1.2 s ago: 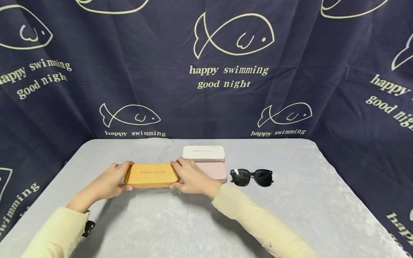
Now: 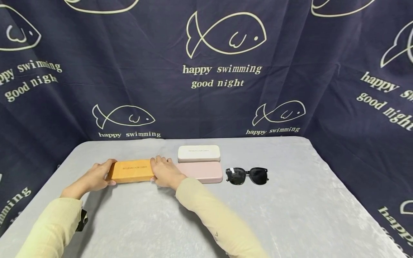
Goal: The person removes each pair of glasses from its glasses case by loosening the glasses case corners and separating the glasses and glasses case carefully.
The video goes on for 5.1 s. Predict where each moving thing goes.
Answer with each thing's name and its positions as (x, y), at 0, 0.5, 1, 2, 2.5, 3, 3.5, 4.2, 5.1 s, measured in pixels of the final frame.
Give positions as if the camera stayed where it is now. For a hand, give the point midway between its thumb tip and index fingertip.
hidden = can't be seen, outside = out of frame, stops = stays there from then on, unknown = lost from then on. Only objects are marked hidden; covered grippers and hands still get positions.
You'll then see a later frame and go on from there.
left hand: (119, 174) (118, 174) (117, 173) (139, 169) (163, 176) (176, 176) (182, 175) (184, 173) (183, 179)
right hand: (154, 170) (151, 170) (152, 170) (174, 168) (195, 170) (210, 170) (215, 172) (216, 172) (217, 178)

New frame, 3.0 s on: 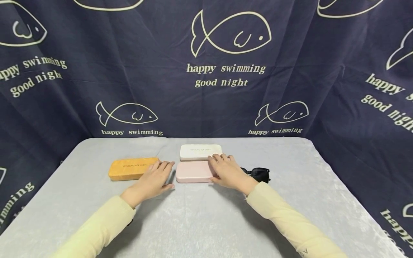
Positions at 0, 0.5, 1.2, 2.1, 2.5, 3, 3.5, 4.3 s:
pink glasses case: (199, 171) (199, 171) (198, 171) (199, 175) (200, 182) (200, 185) stops
left hand: (178, 175) (184, 174) (186, 172) (185, 178) (185, 184) (185, 188) stops
right hand: (212, 169) (217, 171) (218, 171) (219, 177) (220, 184) (221, 188) stops

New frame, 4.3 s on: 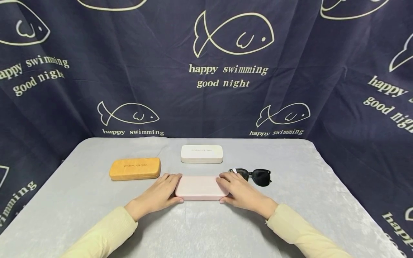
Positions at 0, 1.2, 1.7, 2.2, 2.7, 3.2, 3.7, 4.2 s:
right hand: (221, 191) (222, 189) (222, 185) (222, 184) (222, 182) (221, 179) (221, 177) (224, 171)

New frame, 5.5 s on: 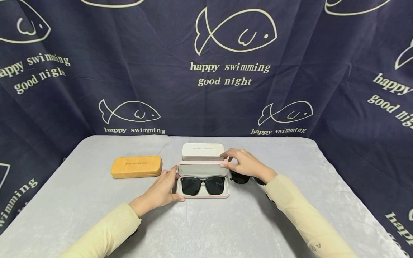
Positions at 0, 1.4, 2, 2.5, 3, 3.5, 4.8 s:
right hand: (225, 162) (212, 177) (210, 184) (209, 184) (207, 184) (207, 183) (210, 181)

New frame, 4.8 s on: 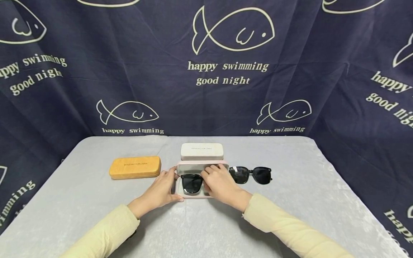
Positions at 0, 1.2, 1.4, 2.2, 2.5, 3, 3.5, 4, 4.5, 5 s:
black square sunglasses: (203, 183) (226, 181) (231, 181) (247, 183) (252, 185) (254, 189) stops
right hand: (209, 181) (234, 181) (239, 182) (255, 182) (259, 183) (262, 189) (262, 191) (261, 191) (252, 181) (240, 172)

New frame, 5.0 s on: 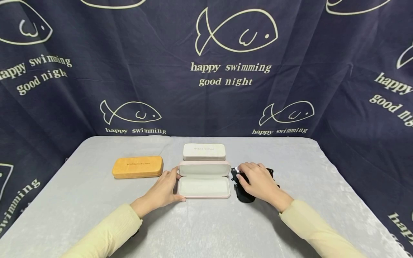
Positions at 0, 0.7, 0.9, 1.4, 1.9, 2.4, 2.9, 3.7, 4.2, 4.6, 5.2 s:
right hand: (242, 173) (228, 163) (225, 162) (224, 164) (224, 165) (221, 161) (222, 169) (222, 180) (222, 188) stops

